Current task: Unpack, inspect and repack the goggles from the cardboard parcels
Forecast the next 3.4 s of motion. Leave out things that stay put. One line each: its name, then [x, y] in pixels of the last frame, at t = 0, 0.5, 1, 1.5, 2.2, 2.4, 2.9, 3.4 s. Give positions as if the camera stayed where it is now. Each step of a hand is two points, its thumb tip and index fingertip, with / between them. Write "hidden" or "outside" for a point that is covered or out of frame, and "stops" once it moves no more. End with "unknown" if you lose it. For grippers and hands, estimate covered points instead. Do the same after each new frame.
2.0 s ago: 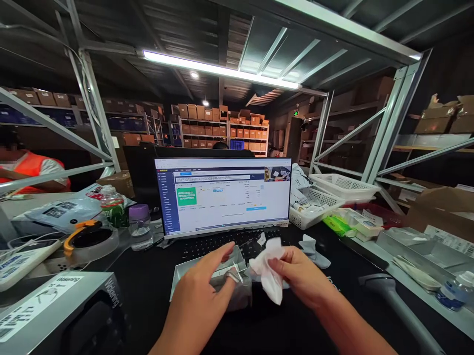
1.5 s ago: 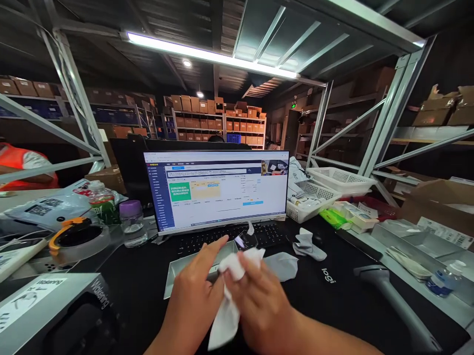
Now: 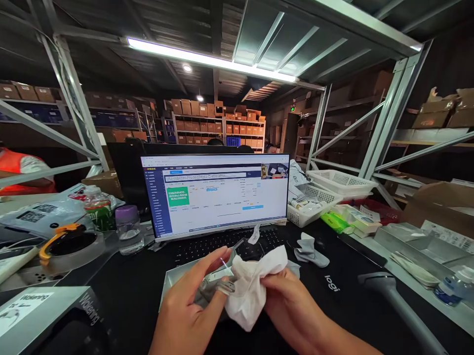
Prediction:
clear goggles: [228, 271] [234, 276] [237, 274] [237, 268] [237, 267] [235, 268] [234, 268] [234, 263]
white cleaning wipe: [250, 286] [257, 289] [264, 275] [261, 274] [262, 272] [255, 294] [252, 293] [250, 290]
narrow translucent sleeve: [255, 235] [265, 243] stops
left hand: [222, 278]/[227, 251] [226, 287]/[233, 252] [229, 285]/[234, 252] [228, 286]/[232, 253] [225, 282]/[231, 248] stops
right hand: [261, 280]/[250, 270] [262, 291]/[256, 266] [269, 284]/[263, 256] [266, 287]/[277, 282] [268, 280]/[279, 280] [262, 298]/[276, 301] [257, 303]/[273, 306] [253, 306]/[269, 305]

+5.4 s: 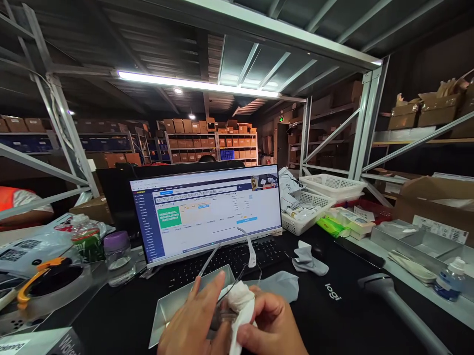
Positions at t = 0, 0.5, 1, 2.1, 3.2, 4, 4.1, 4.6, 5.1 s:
clear goggles: [225, 294] [235, 296] [232, 291] hidden [230, 289] [229, 316] [237, 324] [245, 336] [233, 342]
white cleaning wipe: [241, 308] [254, 298] [246, 301] [241, 298] [242, 303] [301, 238] [301, 246] [281, 270] [256, 341]
narrow translucent sleeve: [251, 253] [256, 255] [250, 251] hidden [251, 254] [257, 279] [263, 291] [272, 308] hidden
left hand: [221, 310]/[222, 277] [228, 309]/[235, 282] [231, 308]/[230, 281] unknown
right hand: [241, 340]/[247, 332] [251, 297]/[275, 287] [243, 310]/[271, 302] [238, 312]/[266, 314] [234, 317]/[267, 322] [308, 230]/[326, 246] [306, 234]/[324, 251] [281, 261]/[306, 273] outside/[285, 335]

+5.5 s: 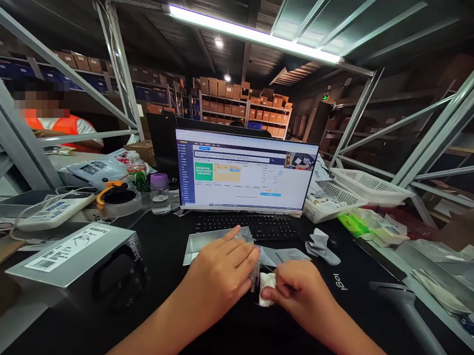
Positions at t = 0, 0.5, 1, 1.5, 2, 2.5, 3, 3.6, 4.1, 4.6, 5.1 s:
clear goggles: [256, 279] [254, 283] [262, 265] [267, 240] [281, 251] [276, 257] [275, 255] [277, 256] [280, 271] [288, 287] [274, 290]
white cleaning wipe: [267, 288] [271, 297] [280, 262] [269, 267] [312, 256] [298, 251] [293, 248] [293, 249] [350, 232] [335, 248] [290, 321]
narrow translucent sleeve: hidden hidden hidden hidden [303, 222] [298, 226] [294, 225] [297, 224] [307, 250] [317, 284] hidden
left hand: [251, 266]/[263, 257] [243, 263]/[257, 257] [246, 253]/[256, 231] [262, 275]/[258, 251] [266, 269]/[278, 271] [270, 272]/[275, 271] [272, 271]/[272, 269] [272, 271]/[276, 264] [263, 273]/[272, 269] [266, 285]/[278, 284] [270, 297]/[271, 307]
right hand: [260, 287]/[292, 297] [267, 317]/[300, 301] [274, 258]/[304, 280] [258, 278]/[290, 299] [315, 240]/[330, 252] [299, 247]/[312, 259] [299, 246]/[309, 258] [298, 244]/[308, 256] [354, 228]/[382, 249] [337, 250]/[371, 273] [276, 314]/[308, 307]

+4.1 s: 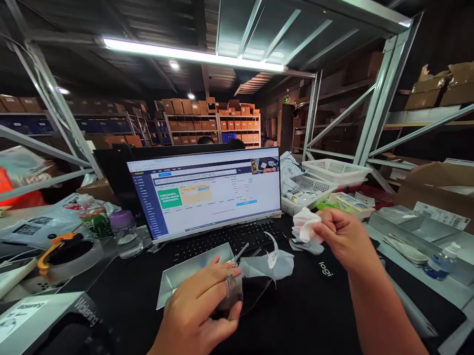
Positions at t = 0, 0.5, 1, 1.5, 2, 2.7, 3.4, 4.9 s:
clear goggles: [248, 286] [261, 299] [248, 308] [256, 314] [253, 302] [256, 307] [217, 232] [239, 277]
white cleaning wipe: [306, 226] [290, 248] [263, 337] [280, 312] [271, 316] [298, 226] [298, 223] [210, 313]
narrow translucent sleeve: [273, 255] [288, 287] hidden hidden hidden [285, 293] hidden [309, 260]
left hand: [232, 294]/[238, 288] [238, 306]/[249, 301] [244, 317]/[247, 328] [244, 320]/[246, 316] [245, 314]/[250, 313] [234, 309]/[237, 311] [205, 263]/[202, 253] [199, 272]/[222, 272]
right hand: [306, 222]/[334, 235] [289, 250]/[323, 262] [250, 334]/[278, 315] [279, 321]/[300, 284] [258, 324]/[288, 294] [296, 217]/[313, 223] [303, 219]/[304, 212] [235, 331]/[212, 353]

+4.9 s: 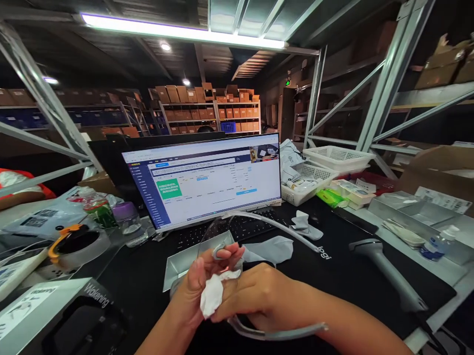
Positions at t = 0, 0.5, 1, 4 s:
clear goggles: [241, 261] [230, 239] [222, 225] [299, 210]
white cleaning wipe: [213, 293] [283, 209] hidden [369, 215]
narrow translucent sleeve: [310, 245] hidden hidden [256, 235]
right hand: [237, 309]/[216, 327] [297, 213]/[285, 211] [358, 196]/[363, 192] [301, 197]/[294, 199]

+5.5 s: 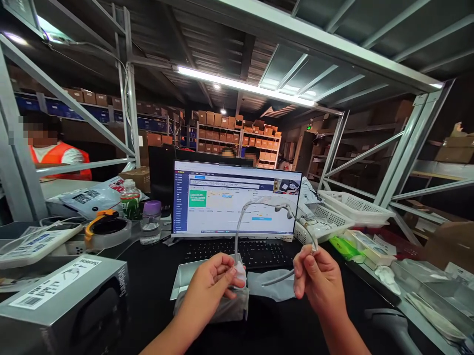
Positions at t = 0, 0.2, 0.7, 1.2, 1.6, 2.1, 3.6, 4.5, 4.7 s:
clear goggles: [274, 222] [271, 225] [254, 244] [258, 244] [261, 261] [254, 254] [310, 227] [257, 277] [254, 281]
translucent plastic bag: [270, 284] [270, 284] [270, 284] [270, 284] [270, 284] hidden [267, 266] [225, 288] [223, 283]
narrow translucent sleeve: [239, 271] [235, 282] [215, 289] [233, 286] [225, 269] [246, 274] [311, 234] [263, 292] [258, 289]
left hand: [243, 265]/[235, 271] [237, 261]/[232, 265] [216, 245]/[213, 250] [225, 255]/[223, 256] [225, 262]/[224, 269] [231, 267]/[227, 275] [256, 246]/[255, 249] [215, 278]/[213, 285] [215, 270]/[210, 282]
right hand: [306, 255]/[301, 261] [304, 256]/[298, 262] [281, 264]/[275, 266] [281, 249]/[279, 260] [278, 257]/[276, 266] [267, 279]/[270, 281] [330, 229]/[332, 235] [282, 283]/[289, 299] [274, 286]/[275, 293]

